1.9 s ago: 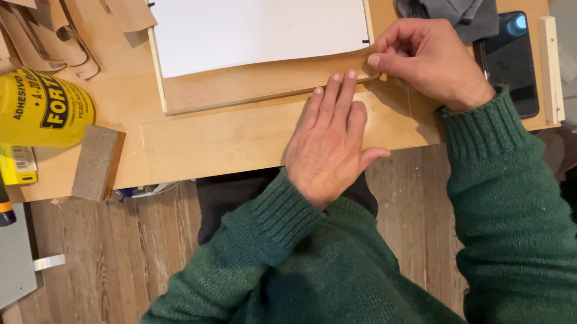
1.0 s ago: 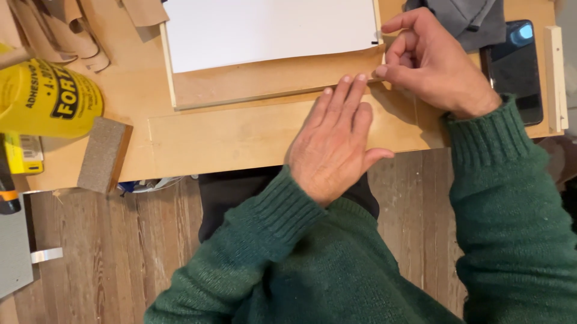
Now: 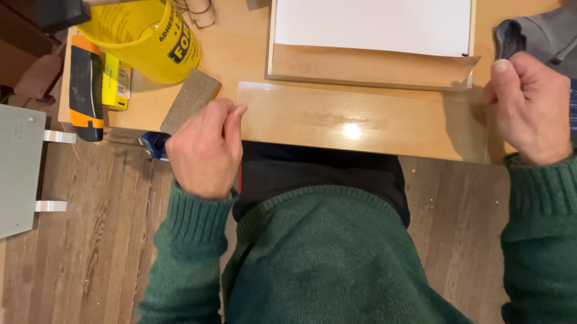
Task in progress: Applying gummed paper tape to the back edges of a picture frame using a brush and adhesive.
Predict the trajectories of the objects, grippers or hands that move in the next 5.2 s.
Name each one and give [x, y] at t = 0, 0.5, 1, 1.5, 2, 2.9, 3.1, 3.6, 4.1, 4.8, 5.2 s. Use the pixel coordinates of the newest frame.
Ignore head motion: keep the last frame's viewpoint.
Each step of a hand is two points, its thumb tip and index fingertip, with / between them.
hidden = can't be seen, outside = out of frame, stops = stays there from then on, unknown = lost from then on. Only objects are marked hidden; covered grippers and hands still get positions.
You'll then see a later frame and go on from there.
brown gummed paper tape strip: [371, 67] [371, 64] [372, 61] [376, 66] [374, 67] [376, 65] [378, 66] [391, 60] [394, 66] [401, 66] [401, 66]
gray cloth: [543, 38] [543, 38] [543, 38] [543, 38] [543, 38] [543, 38] [543, 38] [543, 38] [543, 38] [513, 58] [508, 54]
left hand: [241, 106]/[229, 114] [266, 45]/[254, 47] [270, 47]/[265, 45] [270, 50]/[263, 48] [272, 48]/[264, 50] [274, 47]/[268, 48] [274, 47]/[267, 50] stops
right hand: [500, 67]/[493, 89] [413, 85]/[426, 80] [370, 78]/[380, 71] [280, 73]/[292, 70] [327, 77]/[341, 76] [465, 90]/[476, 86] [465, 93]/[478, 89] [325, 126]/[350, 71] [395, 123]/[436, 75] [529, 71]/[539, 56] [533, 65]/[544, 60]

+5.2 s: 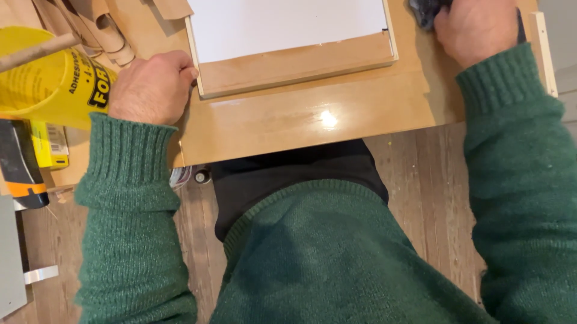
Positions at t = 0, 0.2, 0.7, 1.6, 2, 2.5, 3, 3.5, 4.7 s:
gray cloth: [429, 12] [456, 7] [398, 83] [336, 150] [347, 127] [348, 50] [241, 78] [362, 40] [193, 72]
left hand: [195, 68]/[188, 74] [198, 70]/[195, 70] [201, 55]/[199, 47] [308, 169]/[314, 125] [318, 149]/[301, 122] [204, 58]/[194, 61] [197, 50]/[193, 55] [197, 53]/[193, 59] [191, 53]/[187, 57]
right hand: [454, 17]/[464, 9] [454, 4]/[465, 4] [440, 58]/[407, 53] [342, 176]/[333, 116] [331, 159]/[333, 108] [365, 51]/[354, 35] [255, 83]/[251, 76] [369, 48]/[375, 40] [210, 77]/[204, 66]

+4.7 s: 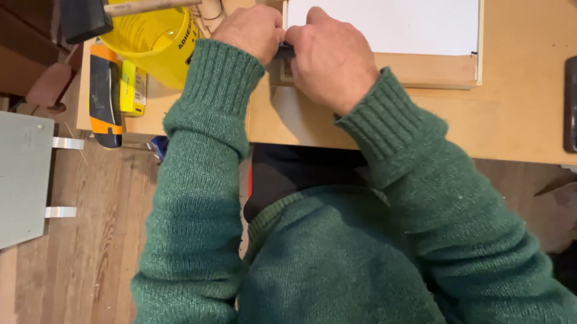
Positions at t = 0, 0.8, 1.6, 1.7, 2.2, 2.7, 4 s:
gray cloth: [285, 50] [448, 88] [567, 82] stops
left hand: [282, 33]/[274, 36] [286, 32]/[276, 33] [413, 113]/[414, 94] [413, 111]/[413, 92] [414, 109]/[414, 88] [415, 110]/[414, 89] [351, 198]/[344, 183]
right hand: [300, 60]/[296, 47] [464, 87]/[470, 82] [488, 79]/[548, 44] [500, 89]/[523, 70] [460, 89]/[474, 72] [493, 86]/[509, 73] [315, 83]/[349, 60]

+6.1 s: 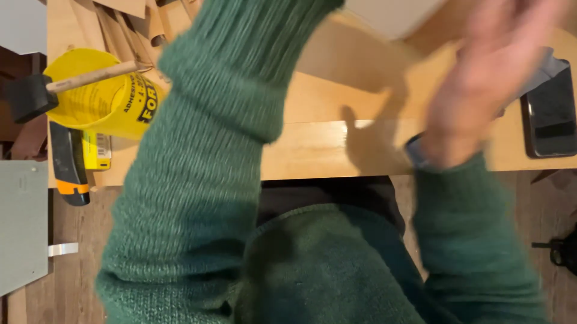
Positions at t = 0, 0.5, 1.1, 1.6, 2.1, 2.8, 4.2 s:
wooden picture frame with white backing: [397, 18] [406, 43] [356, 39] [348, 39] [349, 35] [347, 40] [347, 40]
brown gummed paper tape strip: [437, 31] outside outside outside outside outside outside

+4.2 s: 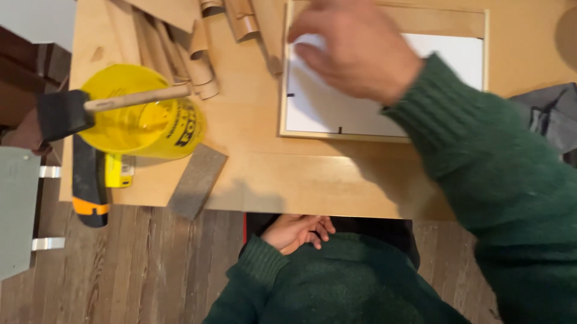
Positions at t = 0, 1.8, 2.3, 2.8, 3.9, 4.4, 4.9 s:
brown gummed paper tape strip: hidden hidden hidden [436, 18] [361, 230] [359, 234] [437, 241]
left hand: [316, 214]/[327, 220] [315, 212]/[328, 212] [317, 211]/[332, 217] [329, 244]/[340, 238] [278, 246]/[293, 247] [271, 229]/[301, 237] [382, 320]/[383, 275]
right hand: [299, 47]/[298, 41] outside unknown

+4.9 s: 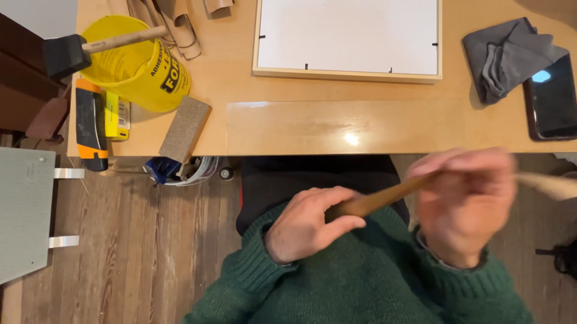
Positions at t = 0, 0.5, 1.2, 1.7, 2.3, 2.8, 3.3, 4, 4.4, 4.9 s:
brown gummed paper tape strip: [419, 183] [375, 138] [343, 133] [342, 131] [298, 121] [298, 121] [298, 121] [298, 121] [298, 121] [335, 122]
black foam brush with wooden handle: [103, 44] [103, 44] [103, 44] [103, 44] [103, 44] [90, 51] [93, 1] [221, 41] [276, 59] [326, 112]
yellow plastic adhesive tub: [133, 65] [133, 65] [133, 65] [133, 65] [133, 65] [137, 79] [151, 76] [131, 70] [136, 65] [136, 65]
left hand: [362, 228]/[360, 192] [282, 145]/[276, 135] [266, 129]/[255, 133] [261, 133]/[244, 116] [184, 136]/[182, 130] [111, 104]/[99, 86] [132, 119]/[132, 96] [128, 102]/[112, 86] [193, 139]/[166, 112] [259, 151]/[267, 123]
right hand: [452, 167]/[460, 165] [455, 134]/[450, 136] [411, 131]/[432, 139] [410, 124]/[446, 117] [279, 80]/[280, 66] [123, 44]/[125, 35] [149, 7]/outside unknown

